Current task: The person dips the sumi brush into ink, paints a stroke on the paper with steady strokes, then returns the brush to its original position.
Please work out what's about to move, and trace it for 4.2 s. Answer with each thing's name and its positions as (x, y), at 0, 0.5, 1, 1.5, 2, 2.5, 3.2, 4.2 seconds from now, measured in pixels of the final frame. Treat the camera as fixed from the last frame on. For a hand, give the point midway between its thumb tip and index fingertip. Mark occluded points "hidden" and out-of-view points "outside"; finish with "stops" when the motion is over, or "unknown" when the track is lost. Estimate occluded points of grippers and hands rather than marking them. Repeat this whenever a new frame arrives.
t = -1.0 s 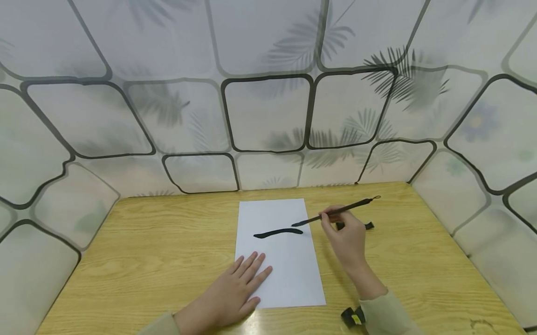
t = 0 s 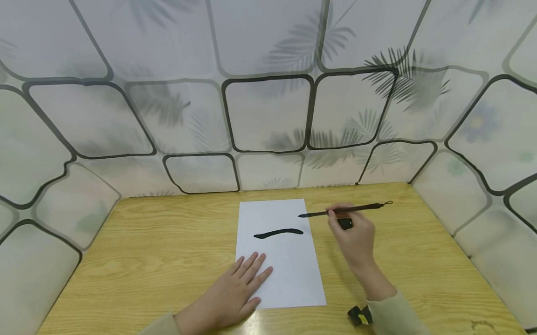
black sumi brush: (341, 210) (348, 211) (350, 220) (354, 228) (358, 235) (361, 243) (367, 250) (378, 251)
right hand: (329, 210) (335, 208) (341, 213) (343, 219) (350, 221) (353, 230) (363, 238) (376, 241)

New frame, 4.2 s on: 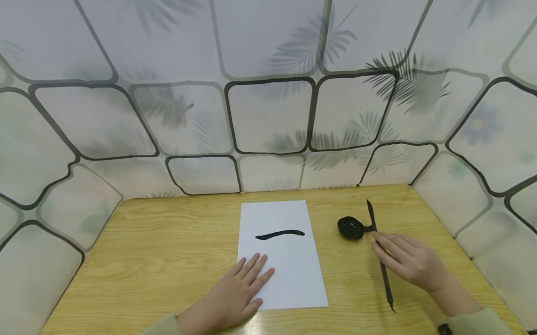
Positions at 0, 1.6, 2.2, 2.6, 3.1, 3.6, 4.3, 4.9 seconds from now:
right hand: (377, 242) (378, 251) (375, 251) (378, 255) stops

